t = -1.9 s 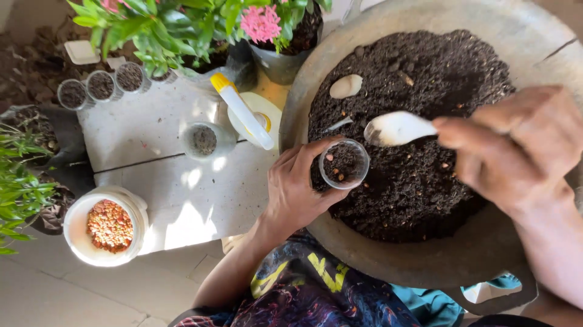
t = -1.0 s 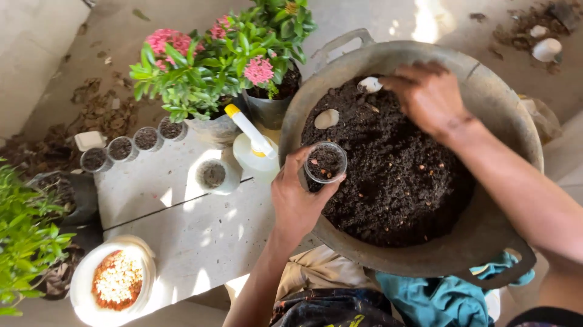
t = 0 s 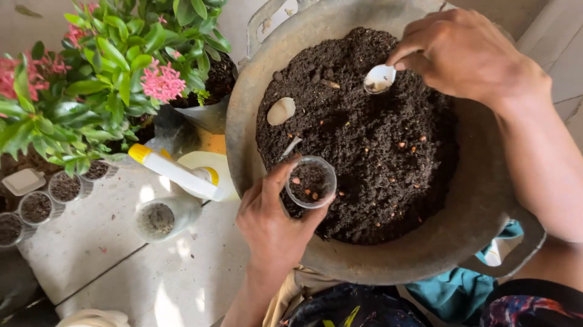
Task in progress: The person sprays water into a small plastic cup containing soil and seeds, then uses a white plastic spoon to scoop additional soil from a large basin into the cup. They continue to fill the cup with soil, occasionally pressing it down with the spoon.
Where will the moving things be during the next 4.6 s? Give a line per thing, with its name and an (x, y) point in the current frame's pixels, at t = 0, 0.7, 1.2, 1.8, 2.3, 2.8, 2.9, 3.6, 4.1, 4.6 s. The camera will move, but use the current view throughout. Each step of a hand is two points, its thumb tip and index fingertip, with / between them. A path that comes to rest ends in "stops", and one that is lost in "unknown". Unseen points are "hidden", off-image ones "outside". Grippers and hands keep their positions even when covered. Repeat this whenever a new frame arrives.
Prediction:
small clear plastic cup with soil and seeds: (310, 183) (308, 185) (304, 186) (308, 188) (308, 189) (307, 192) (307, 192) (307, 193) (297, 201) (295, 201)
white plastic spoon: (383, 76) (405, 137) (380, 140) (317, 159) (325, 170) (338, 171) (327, 176) (336, 181) (318, 199) (297, 201)
left hand: (332, 189)/(292, 164) (330, 188)/(292, 165) (327, 194)/(289, 167) (327, 195)/(291, 168) (326, 197)/(290, 167) (324, 199)/(289, 170) (326, 200)/(291, 169) (326, 201)/(292, 169) (317, 200)/(286, 174) (321, 199)/(282, 181)
right hand: (400, 65)/(388, 65) (414, 122)/(401, 128) (393, 121)/(382, 127) (355, 142)/(339, 154) (369, 178)/(341, 174) (405, 176)/(361, 175) (374, 167)/(349, 175) (369, 172)/(350, 162) (346, 195)/(338, 179) (331, 201)/(313, 201)

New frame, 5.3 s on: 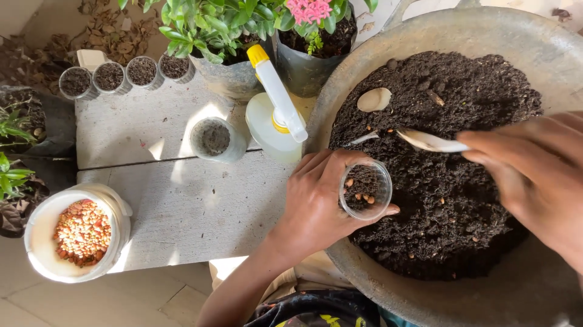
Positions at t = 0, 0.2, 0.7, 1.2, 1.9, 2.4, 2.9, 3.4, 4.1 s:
white plastic spoon: (435, 143) (409, 143) (391, 149) (400, 148) (415, 171) (389, 182) (396, 183) (422, 125) (399, 139)
left hand: (399, 207)/(365, 165) (395, 206)/(361, 162) (389, 197)/(361, 159) (391, 198)/(362, 161) (391, 197)/(362, 162) (398, 206)/(374, 170) (394, 206)/(371, 165) (392, 204)/(371, 165) (384, 198)/(366, 163)
right hand: (476, 150)/(464, 130) (446, 146)/(421, 143) (425, 152)/(397, 146) (428, 152)/(408, 139) (451, 174)/(441, 153) (440, 196)/(416, 178) (436, 182)/(424, 175) (450, 130)/(448, 114) (423, 137)/(411, 133)

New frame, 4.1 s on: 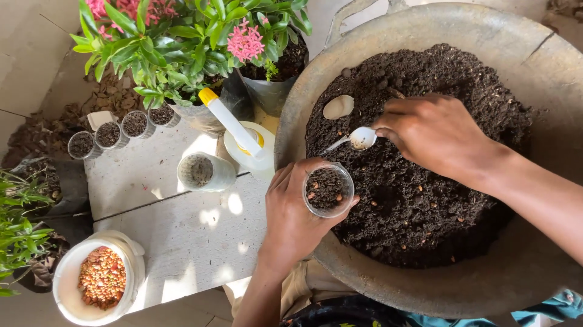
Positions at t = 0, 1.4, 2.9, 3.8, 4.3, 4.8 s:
white plastic spoon: (365, 137) (349, 170) (355, 175) (353, 138) (352, 155) (353, 119)
right hand: (386, 131)/(375, 130) (383, 160)/(379, 166) (380, 174)/(379, 165) (373, 144)/(367, 125) (383, 152)/(364, 147) (372, 117)/(371, 112)

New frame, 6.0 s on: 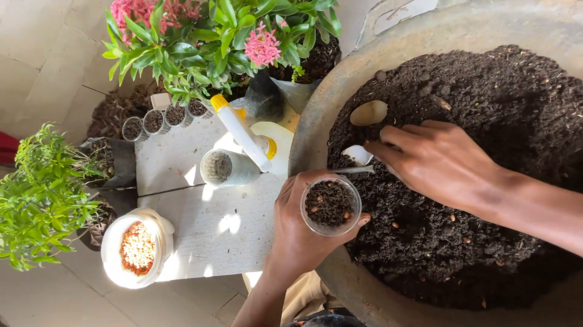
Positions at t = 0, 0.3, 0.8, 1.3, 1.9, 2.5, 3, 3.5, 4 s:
small clear plastic cup with soil and seeds: (330, 205) (329, 204) (330, 202) (332, 207) (333, 204) (330, 207) (318, 198) (318, 206) (319, 201)
white plastic spoon: (360, 154) (358, 155) (373, 138) (361, 200) (388, 134) (381, 138) (374, 143) (367, 148) (381, 131)
left hand: (365, 215)/(332, 180) (366, 216)/(332, 178) (366, 220)/(331, 182) (365, 230)/(335, 185) (366, 230)/(336, 186) (362, 230)/(330, 191) (349, 216)/(315, 181) (349, 226)/(316, 191) (348, 224)/(316, 184)
right hand: (398, 154)/(371, 143) (393, 154)/(368, 149) (411, 133)/(394, 124) (404, 196)/(386, 201) (419, 143)/(409, 124) (404, 146)/(398, 128) (394, 143)/(394, 134) (386, 149)/(374, 139) (407, 135)/(400, 122)

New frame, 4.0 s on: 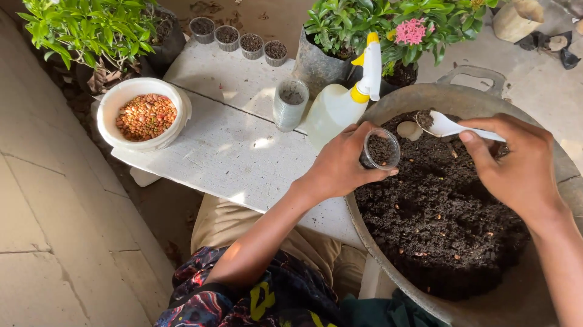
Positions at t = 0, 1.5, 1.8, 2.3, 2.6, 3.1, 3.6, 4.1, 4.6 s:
white plastic spoon: (446, 126) (416, 149) (413, 152) (411, 152) (422, 143) (414, 151) (396, 159) (424, 134) (399, 146)
right hand: (463, 135)/(463, 125) (435, 154)/(427, 146) (435, 155)/(423, 148) (432, 160)/(417, 147) (440, 150)/(429, 137) (434, 157)/(433, 148) (425, 163)/(415, 154) (450, 142)/(441, 130) (419, 155)/(413, 151)

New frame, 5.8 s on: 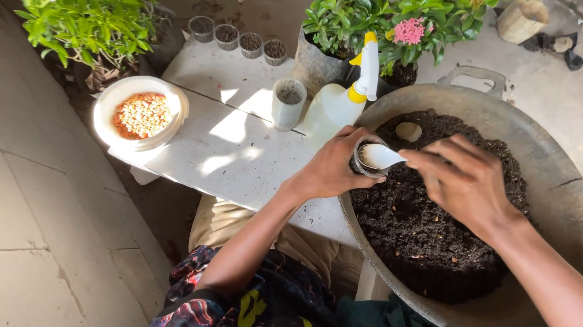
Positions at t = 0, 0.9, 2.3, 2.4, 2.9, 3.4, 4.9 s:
white plastic spoon: (383, 157) (408, 138) (387, 144) (391, 143) (422, 129) (395, 148) (394, 145)
right hand: (430, 157)/(406, 156) (422, 144)/(428, 144) (405, 150)/(402, 146) (407, 151)/(404, 145) (440, 138)/(439, 124) (420, 160)/(415, 147) (411, 155)/(409, 150)

